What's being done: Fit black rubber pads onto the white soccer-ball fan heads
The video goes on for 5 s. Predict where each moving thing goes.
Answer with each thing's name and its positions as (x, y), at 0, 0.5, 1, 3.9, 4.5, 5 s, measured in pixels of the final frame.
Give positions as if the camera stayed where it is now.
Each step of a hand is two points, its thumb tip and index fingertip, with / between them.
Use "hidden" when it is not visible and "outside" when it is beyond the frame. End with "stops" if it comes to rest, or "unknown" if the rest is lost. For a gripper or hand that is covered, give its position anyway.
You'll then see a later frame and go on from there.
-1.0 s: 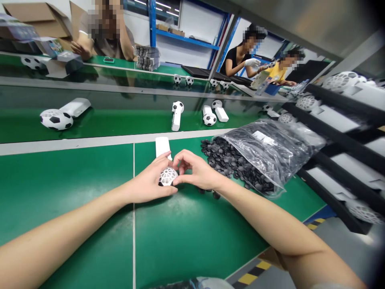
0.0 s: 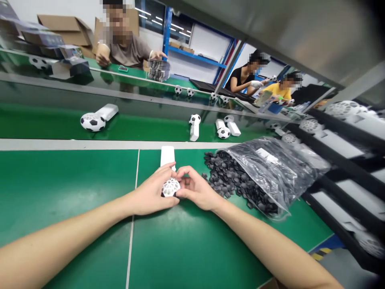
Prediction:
white soccer-ball fan: (170, 181) (170, 180) (172, 178) (171, 125) stops
white soccer-ball fan: hidden hidden hidden outside (150, 180) (174, 180)
black rubber pad: (177, 191) (174, 195) (165, 194) hidden hidden hidden
left hand: (176, 199)/(181, 182) (171, 199)/(180, 185) (165, 201)/(180, 186) outside (157, 187)/(161, 163) (184, 192)/(179, 165)
right hand: (177, 195)/(180, 178) (192, 171)/(193, 171) (210, 175)/(201, 170) (218, 183)/(213, 181) (210, 185)/(205, 186) (203, 184)/(198, 183)

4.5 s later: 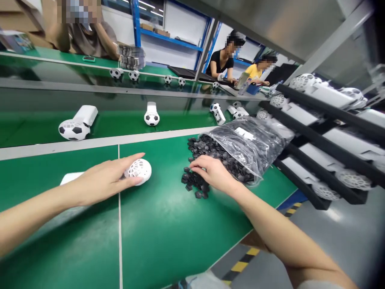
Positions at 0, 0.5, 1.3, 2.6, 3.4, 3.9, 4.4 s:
white soccer-ball fan: (131, 173) (158, 169) (156, 174) (152, 170) (152, 175) (155, 174) (155, 173)
black rubber pad: hidden hidden (161, 183) (150, 179) hidden hidden hidden
black rubber pad: hidden hidden hidden (167, 174) (157, 186) (151, 187) (149, 185)
left hand: (139, 178)/(142, 155) (168, 178)/(161, 154) (167, 189)/(166, 161) (167, 186)/(162, 159) (159, 192)/(165, 167) (159, 192)/(169, 171) (157, 193)/(170, 171)
right hand: (193, 168)/(189, 170) (187, 168)/(183, 168) (164, 184)/(169, 183) (168, 177)/(166, 177) (195, 162)/(193, 162) stops

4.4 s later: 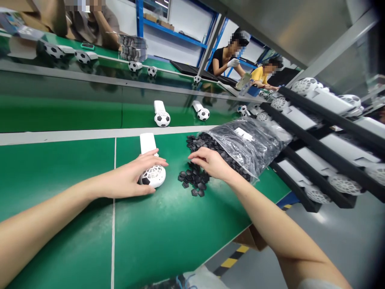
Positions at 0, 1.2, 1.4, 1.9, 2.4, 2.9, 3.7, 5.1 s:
white soccer-ball fan: (152, 169) (147, 166) (149, 165) (150, 163) (150, 162) (147, 154) (141, 158) (152, 161)
black rubber pad: (189, 160) (157, 179) (157, 178) (160, 177) (158, 175) (145, 164) (145, 174) hidden
left hand: (153, 188)/(167, 167) (161, 189)/(164, 168) (160, 185)/(166, 168) (162, 185)/(164, 168) (162, 183)/(163, 168) (153, 171)/(155, 154) (146, 183)/(160, 161) (153, 174)/(157, 162)
right hand: (192, 160)/(188, 160) (158, 180)/(159, 179) (157, 180)/(161, 177) (160, 180)/(162, 173) (155, 180)/(162, 171) (177, 171)/(175, 172) (170, 169)/(169, 177) (154, 169)/(158, 166)

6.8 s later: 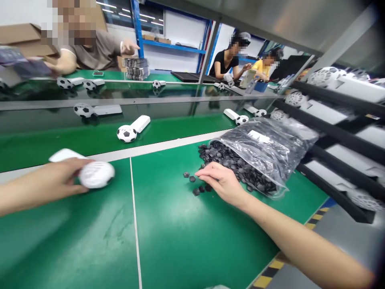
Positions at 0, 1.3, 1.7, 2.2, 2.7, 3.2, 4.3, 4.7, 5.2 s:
white soccer-ball fan: (89, 171) (161, 181) (160, 182) (160, 185) (161, 186) (159, 188) (162, 185) stops
black rubber pad: (196, 175) (166, 190) (163, 191) (161, 194) (158, 197) hidden hidden hidden hidden
black rubber pad: hidden hidden hidden (185, 182) (172, 194) (165, 201) (153, 197) stops
left hand: (104, 187)/(107, 172) (168, 193)/(165, 168) (159, 191)/(164, 168) (154, 191)/(169, 170) (178, 197)/(170, 175) (170, 205)/(171, 175) (160, 205)/(176, 183) (168, 206)/(177, 185) (170, 201)/(175, 185)
right hand: (202, 176)/(196, 175) (175, 179)/(176, 172) (189, 180)/(184, 180) (187, 183)/(184, 184) (175, 193)/(172, 194) (192, 174)/(190, 174) (178, 197)/(170, 197) (175, 197)/(171, 197) (169, 198)/(174, 196)

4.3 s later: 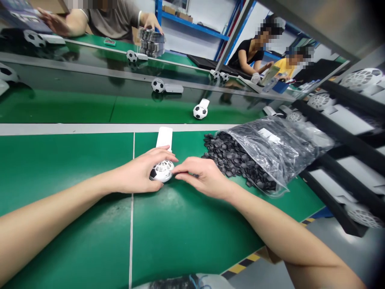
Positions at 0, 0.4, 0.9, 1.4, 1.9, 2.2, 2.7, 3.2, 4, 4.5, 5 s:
white soccer-ball fan: (163, 164) (163, 163) (164, 161) (164, 160) (166, 161) (167, 161) (164, 159) (165, 160) (148, 103) (169, 108) (169, 108)
white soccer-ball fan: hidden hidden hidden hidden (2, 89) (2, 89) (2, 89) (2, 89) (2, 89) (36, 83) (143, 136)
black rubber pad: (174, 174) (170, 175) (169, 174) (167, 175) (153, 172) (151, 170) (152, 171) (154, 171) hidden hidden hidden
black rubber pad: hidden hidden hidden (194, 175) (191, 170) (171, 172) (166, 170) (167, 170) hidden hidden hidden
left hand: (159, 181)/(177, 164) (167, 183)/(178, 165) (170, 178)/(177, 165) (166, 178)/(174, 161) (159, 177)/(172, 157) (160, 177)/(172, 158) (165, 173)/(172, 156) (166, 172)/(171, 157) (154, 109)/(151, 104) (73, 117)/(67, 108) (138, 149)/(134, 137)
right hand: (178, 176)/(171, 174) (175, 176)/(172, 175) (169, 175)/(175, 175) (194, 177)/(192, 175) (194, 172)/(189, 171) (178, 173)/(171, 176) (169, 170)/(168, 172) (169, 169)/(168, 169) (205, 161)/(203, 155) (212, 161)/(208, 162) (214, 159)/(208, 158)

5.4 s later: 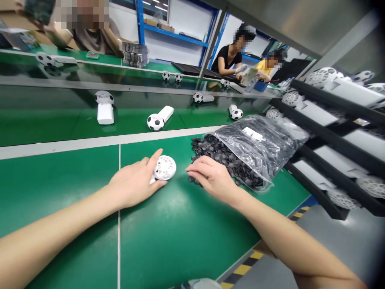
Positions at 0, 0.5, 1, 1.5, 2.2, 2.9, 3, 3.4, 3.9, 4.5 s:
black rubber pad: hidden (168, 179) (168, 180) (170, 177) (156, 179) (155, 179) (155, 178) hidden hidden hidden
black rubber pad: hidden hidden hidden hidden (183, 179) (171, 179) (170, 179) (167, 185) (160, 186) (156, 184)
left hand: (164, 179)/(160, 150) (171, 183)/(172, 158) (169, 181)/(172, 157) (170, 181)/(172, 156) (150, 177)/(175, 162) (172, 185)/(170, 161) (172, 184)/(170, 161) (170, 189)/(173, 164) (166, 191)/(176, 167) (171, 188)/(175, 173)
right hand: (190, 173)/(187, 173) (171, 179)/(174, 179) (172, 180)/(174, 165) (190, 181)/(187, 179) (186, 181)/(182, 182) (173, 180)/(173, 181) (172, 180)/(175, 181) (193, 158)/(192, 159) (192, 158)/(193, 160) (170, 184)/(171, 183)

